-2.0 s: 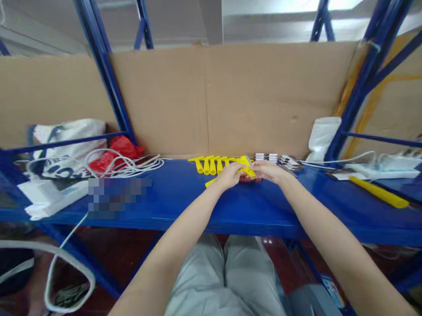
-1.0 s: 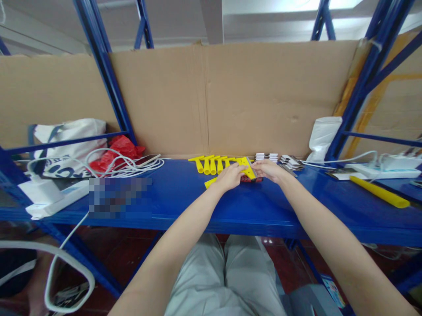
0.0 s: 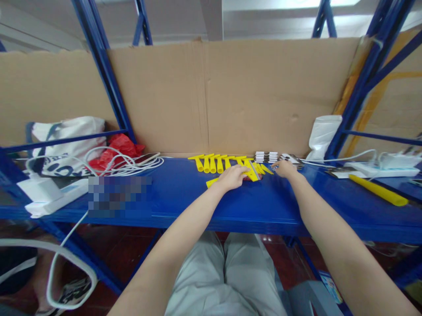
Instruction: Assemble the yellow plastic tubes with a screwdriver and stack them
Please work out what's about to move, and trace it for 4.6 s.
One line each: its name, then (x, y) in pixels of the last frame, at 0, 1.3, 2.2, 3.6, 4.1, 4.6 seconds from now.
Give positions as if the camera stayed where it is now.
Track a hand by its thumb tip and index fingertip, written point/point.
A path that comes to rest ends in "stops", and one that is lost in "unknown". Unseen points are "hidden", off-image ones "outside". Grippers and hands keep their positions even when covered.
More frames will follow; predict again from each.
left hand: (245, 174)/(249, 171) (245, 175)/(249, 171) (249, 177)/(252, 173) (242, 172)/(246, 167) (241, 173)/(244, 161) (237, 174)/(243, 164)
right hand: (276, 168)/(270, 166) (273, 168)/(273, 170) (250, 164)/(251, 167) (249, 165)/(249, 167) (249, 166)/(249, 168) (246, 166)/(247, 170)

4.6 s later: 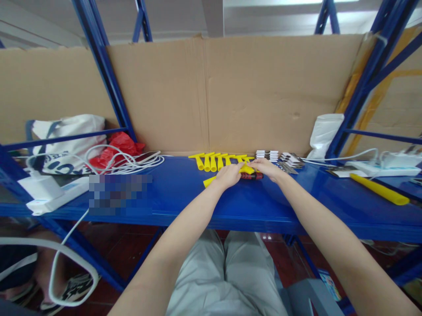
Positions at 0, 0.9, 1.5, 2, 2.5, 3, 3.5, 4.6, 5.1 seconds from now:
yellow T-shaped plastic tube: (239, 169) (239, 169) (239, 169) (239, 169) (239, 169) (232, 160) (229, 175) stops
left hand: (238, 173)/(244, 163) (239, 173)/(244, 163) (239, 173)/(244, 163) (239, 173)/(245, 162) (239, 173)/(245, 162) (239, 159)/(241, 159) (240, 167)/(238, 164) (241, 167)/(240, 165) (235, 163)/(233, 161)

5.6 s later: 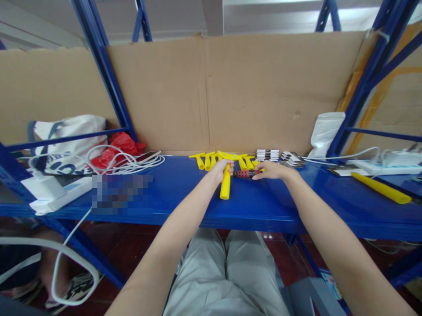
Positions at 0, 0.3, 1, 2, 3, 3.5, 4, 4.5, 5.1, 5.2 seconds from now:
red and black screwdriver: (245, 174) (244, 162) (265, 147) (262, 148) stops
right hand: (252, 178)/(256, 176) (251, 161)/(255, 160) (280, 133)/(282, 139) (274, 136)/(276, 139) (278, 133)/(281, 139) (281, 131)/(278, 138) (280, 133)/(281, 140) stops

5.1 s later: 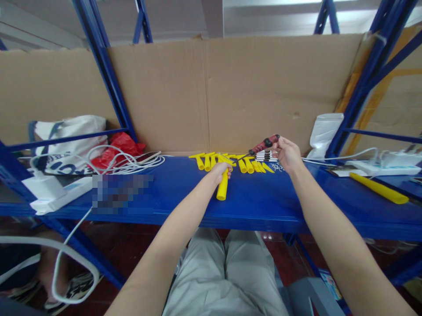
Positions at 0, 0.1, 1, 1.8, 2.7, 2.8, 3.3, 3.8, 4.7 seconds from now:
red and black screwdriver: (260, 147) (261, 146) (261, 149) (260, 149) (261, 149) (260, 148) (262, 148) (266, 149) (242, 172)
right hand: (277, 134)/(276, 139) (276, 135)/(278, 140) (276, 134)/(280, 143) (276, 134)/(279, 142) (274, 136)/(278, 142) (274, 137)/(277, 141) (274, 137)/(279, 143) (278, 134)/(285, 143) (247, 169)/(253, 171)

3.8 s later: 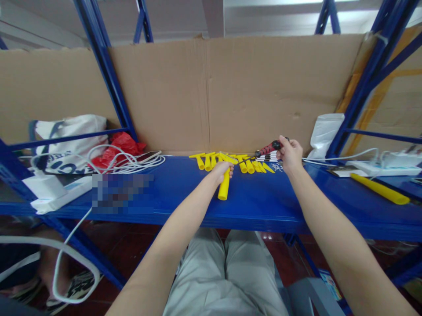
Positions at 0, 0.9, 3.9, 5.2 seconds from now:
red and black screwdriver: (267, 149) (242, 172) (246, 173) (246, 173)
left hand: (234, 166)/(233, 163) (234, 165)/(233, 163) (238, 172)/(242, 164) (242, 171)/(248, 163)
right hand: (279, 134)/(286, 143) (248, 170)/(254, 171) (274, 170)/(273, 169) (251, 163)/(251, 166)

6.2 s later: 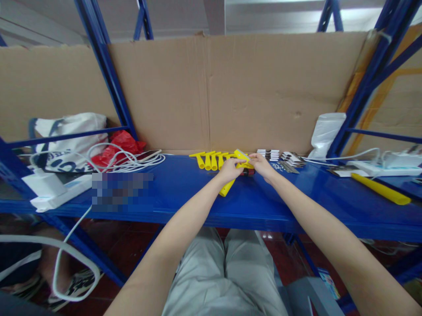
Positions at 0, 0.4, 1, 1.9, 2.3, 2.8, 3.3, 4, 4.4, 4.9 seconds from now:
yellow T-shaped plastic tube: (234, 173) (234, 173) (234, 172) (235, 170) (240, 166) (240, 166) (239, 166) (232, 167) (233, 171) (233, 171)
left hand: (242, 169)/(247, 161) (242, 168)/(247, 160) (241, 166)/(246, 159) (241, 166)/(248, 159) (237, 170)/(250, 159) (239, 171)/(250, 160) (235, 175)/(249, 159) (235, 168)/(238, 147) (239, 170)/(233, 150) (242, 168)/(233, 149)
right hand: (248, 161)/(248, 156) (248, 161)/(248, 155) (247, 160)/(252, 155) (249, 160)/(252, 155) (250, 159)/(253, 155) (254, 159)/(254, 155) (254, 159)/(253, 155) (259, 158)/(257, 159) unknown

